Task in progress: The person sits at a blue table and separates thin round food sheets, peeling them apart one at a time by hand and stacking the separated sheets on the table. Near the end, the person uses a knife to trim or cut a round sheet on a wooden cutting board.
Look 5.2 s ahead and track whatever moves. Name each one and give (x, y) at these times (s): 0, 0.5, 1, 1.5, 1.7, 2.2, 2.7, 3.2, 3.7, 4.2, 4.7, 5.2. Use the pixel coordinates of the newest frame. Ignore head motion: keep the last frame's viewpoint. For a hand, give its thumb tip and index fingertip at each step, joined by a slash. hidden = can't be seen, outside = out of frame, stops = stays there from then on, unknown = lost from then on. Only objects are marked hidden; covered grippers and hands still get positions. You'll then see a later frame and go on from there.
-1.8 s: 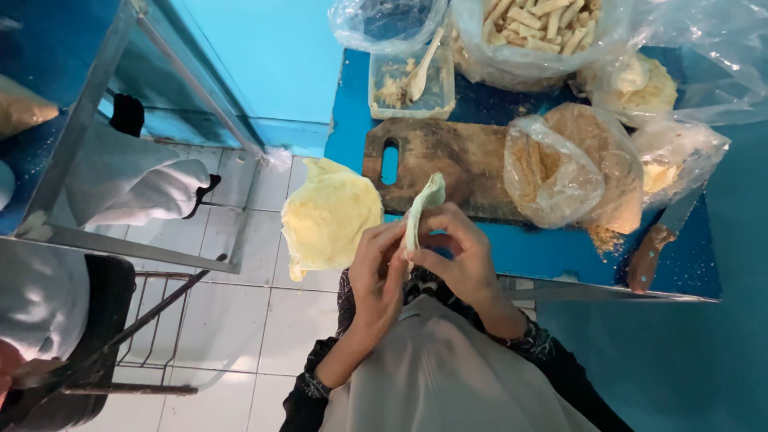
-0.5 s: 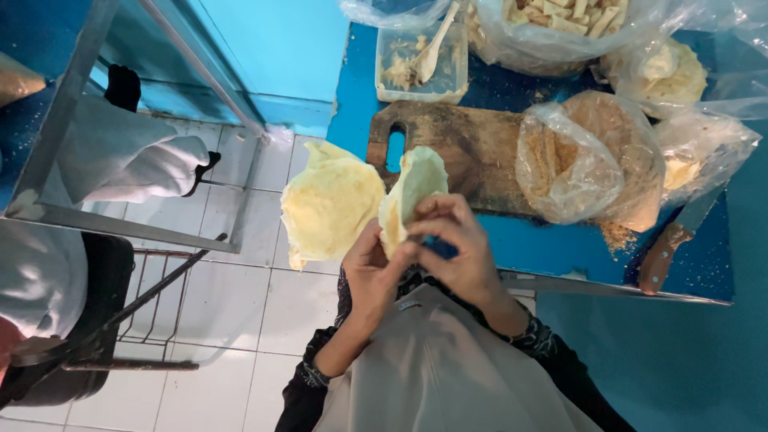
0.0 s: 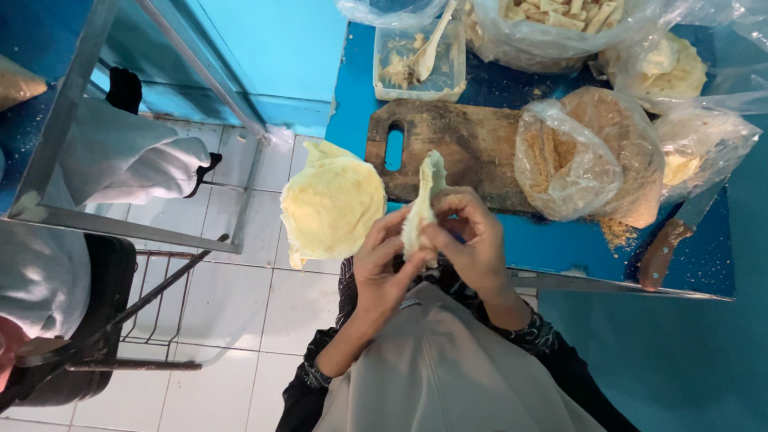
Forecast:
thin round pastry sheets (peeled bunch): (424, 206) (436, 211) (563, 204) (528, 195) (486, 186) (398, 206) (424, 199) (424, 197) (423, 200) (421, 205) (416, 220) (424, 218)
thin round pastry sheet: hidden (402, 216) (326, 200) (332, 206) stops
left hand: (431, 253)/(423, 228) (392, 224)/(399, 210) (287, 192)/(286, 195) (313, 202)/(289, 175) (324, 202)/(296, 174) (332, 208)/(382, 181) (379, 231)/(406, 180) (404, 243)/(395, 181) (405, 232)/(402, 228) (401, 234)/(406, 235) (394, 234)/(398, 231) (410, 237)/(387, 226)
right hand: (428, 229)/(436, 207) (462, 204)/(452, 200) (604, 191)/(595, 168) (563, 178)/(557, 157) (494, 179)/(502, 166) (410, 243)/(405, 223) (413, 218)/(416, 207) (421, 218)/(421, 208) (426, 226)/(424, 220) (421, 236)/(424, 230) (441, 224)/(438, 221) (432, 229)/(437, 206)

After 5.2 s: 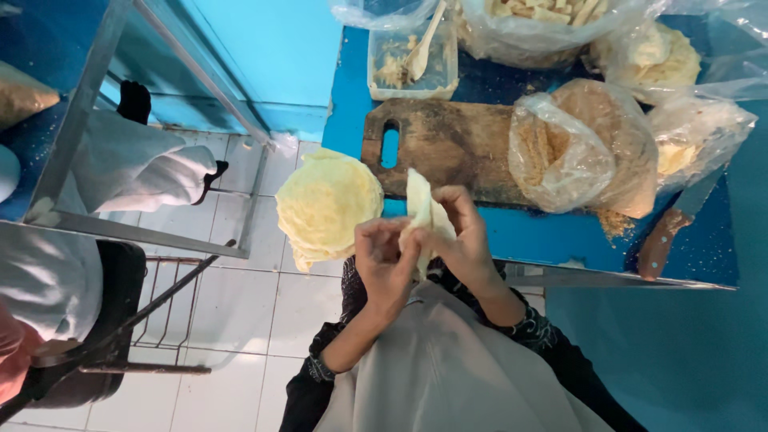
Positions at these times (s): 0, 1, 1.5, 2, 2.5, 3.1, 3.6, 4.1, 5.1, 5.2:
thin round pastry sheets (peeled bunch): (424, 216) (420, 224) (404, 231) (353, 229) (289, 236) (297, 235) (350, 224) (403, 188) (425, 192) (426, 194)
thin round pastry sheet: hidden hidden (435, 216) (481, 219) (434, 148) (431, 154) (446, 146) stops
left hand: (411, 235)/(387, 225) (426, 245)/(416, 220) (381, 219)/(388, 209) (285, 232)/(293, 209) (243, 246)/(254, 224) (256, 244)/(269, 222) (319, 225)/(333, 199) (362, 195)/(400, 178) (429, 225)/(422, 221) (424, 223)/(422, 220)
right hand: (431, 227)/(437, 204) (432, 228)/(437, 218) (446, 214)/(443, 205) (553, 191)/(536, 189) (467, 169)/(454, 161) (457, 182)/(455, 167) (472, 135)/(471, 116) (425, 211)/(429, 201) (447, 212)/(443, 210) (448, 214)/(445, 210)

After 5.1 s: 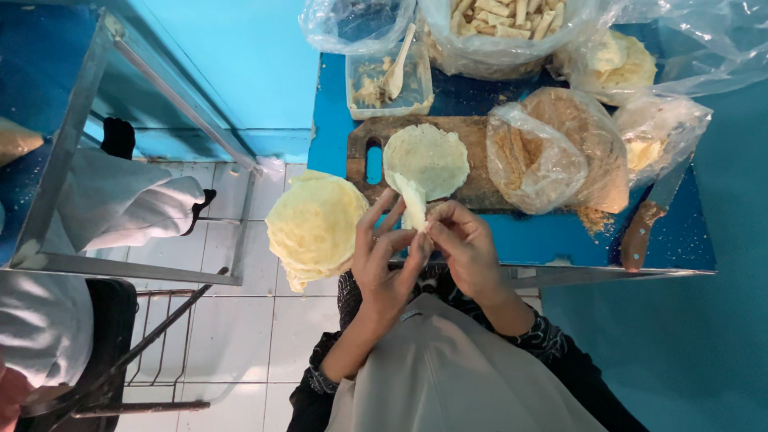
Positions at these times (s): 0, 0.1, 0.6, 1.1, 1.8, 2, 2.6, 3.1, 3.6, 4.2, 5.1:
thin round pastry sheets (peeled bunch): (412, 204) (413, 206) (423, 224) (400, 218) (409, 239) (416, 221) (403, 231) (376, 223) (400, 280) (364, 249) (356, 265)
thin round pastry sheet: hidden hidden hidden hidden hidden hidden hidden (443, 213) (421, 276) (439, 252) (462, 235)
left hand: (419, 235)/(412, 232) (414, 234)/(411, 231) (404, 231)/(402, 229) (383, 225)/(388, 229) (390, 228)/(388, 221) (392, 241)/(389, 234) (370, 231)/(350, 217) (330, 251)/(308, 241) (379, 259)/(371, 242) (336, 245)/(316, 229) (387, 245)/(381, 179)
right hand: (435, 222)/(431, 220) (436, 223)/(433, 219) (436, 227)/(444, 208) (453, 216)/(447, 201) (436, 226)/(437, 205) (442, 233)/(439, 193) (447, 224)/(445, 194) (486, 207)/(480, 179) (404, 258)/(389, 210) (445, 252)/(445, 240) (487, 220)/(483, 207)

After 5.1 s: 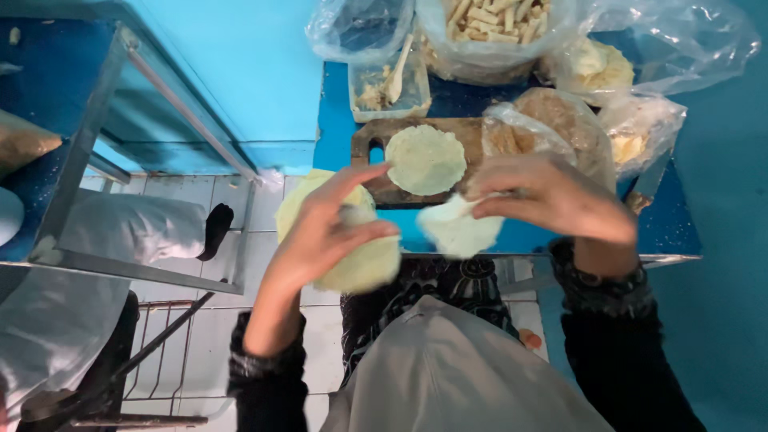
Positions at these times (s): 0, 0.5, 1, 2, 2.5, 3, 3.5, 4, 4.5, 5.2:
thin round pastry sheets (peeled bunch): (360, 258) (351, 204) (346, 171) (424, 189) (424, 198) (421, 193) (423, 216) (447, 226) (425, 228) (405, 224)
thin round pastry sheet: (461, 227) (442, 117) (420, 155) (428, 144) stops
left hand: (390, 238)/(383, 175) (396, 129)/(393, 124) (393, 185)/(391, 186) (407, 196)/(411, 157) (405, 202)/(390, 161) (384, 185)/(415, 164) (379, 198)/(409, 184) (411, 225)/(397, 184) (415, 226)/(408, 218) (389, 214)/(383, 212)
right hand: (484, 214)/(480, 203) (437, 118)/(436, 109) (440, 182)/(434, 175) (438, 178)/(428, 156) (428, 178)/(421, 131) (412, 181)/(405, 136) (447, 173)/(450, 129) (477, 216)/(481, 181) (448, 215)/(451, 177) (412, 262)/(422, 243)

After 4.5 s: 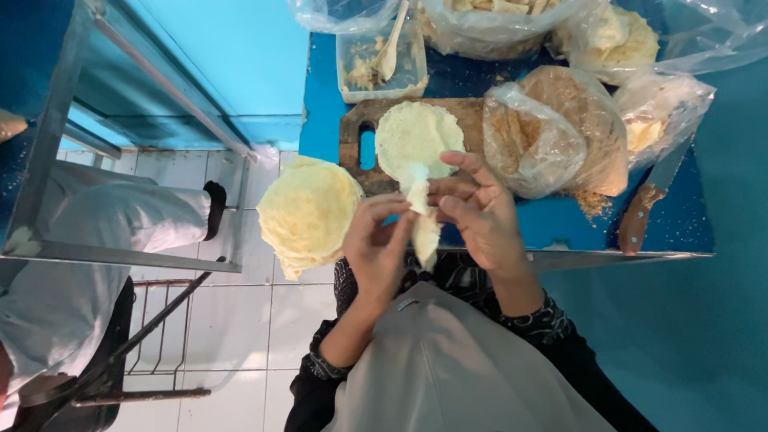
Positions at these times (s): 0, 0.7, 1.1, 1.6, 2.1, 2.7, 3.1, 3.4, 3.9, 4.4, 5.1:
thin round pastry sheets (peeled bunch): (421, 216) (401, 211) (414, 216) (420, 209) (423, 210) (428, 223) (427, 224) (427, 230) (421, 243) (427, 236) (412, 234)
left hand: (411, 214)/(403, 206) (384, 200)/(378, 198) (409, 230)/(391, 220) (421, 239)/(419, 229) (426, 247)/(422, 233) (425, 255)/(423, 244) (422, 253)/(419, 249) (414, 255)/(413, 254) (424, 259)/(418, 252) (412, 255)/(409, 254) (423, 250)/(412, 250)
right hand: (446, 203)/(450, 161) (408, 249)/(419, 230) (436, 237)/(432, 235) (437, 234)/(436, 232) (438, 241)/(443, 238) (438, 248)/(441, 245) (436, 252)/(439, 248) (452, 247)/(449, 247) (439, 242)/(447, 241) (453, 234)/(472, 221) (428, 277)/(445, 216)

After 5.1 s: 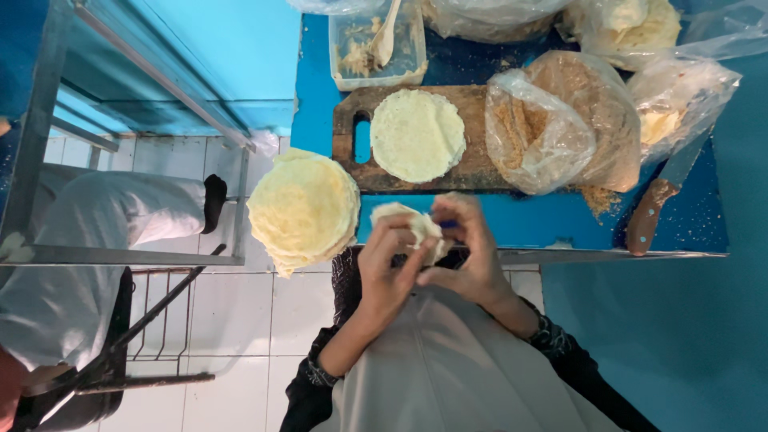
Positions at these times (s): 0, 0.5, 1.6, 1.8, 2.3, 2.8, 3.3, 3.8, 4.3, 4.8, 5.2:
thin round pastry sheets (peeled bunch): (412, 228) (429, 246) (433, 250) (431, 250) (382, 250) (334, 268) (337, 276) (309, 204) hidden hidden hidden
thin round pastry sheet: hidden hidden hidden hidden (519, 218) (464, 94) (421, 126) stops
left hand: (423, 244)/(411, 244) (421, 245)/(402, 218) (419, 270)/(401, 238) (426, 249)/(411, 225) (316, 247)/(308, 250) (308, 259)/(295, 255) (333, 261)/(321, 256) (331, 205)/(321, 186) (388, 163)/(390, 164) (388, 160)/(392, 159) (382, 154)/(387, 153)
right hand: (427, 271)/(446, 210) (447, 241)/(445, 233) (446, 229)/(450, 217) (436, 242)/(440, 230) (587, 193)/(577, 183) (501, 72)/(500, 62) (448, 159)/(425, 129) (458, 153)/(437, 132) (463, 157)/(448, 148) (471, 139)/(461, 131) (465, 142)/(452, 130)

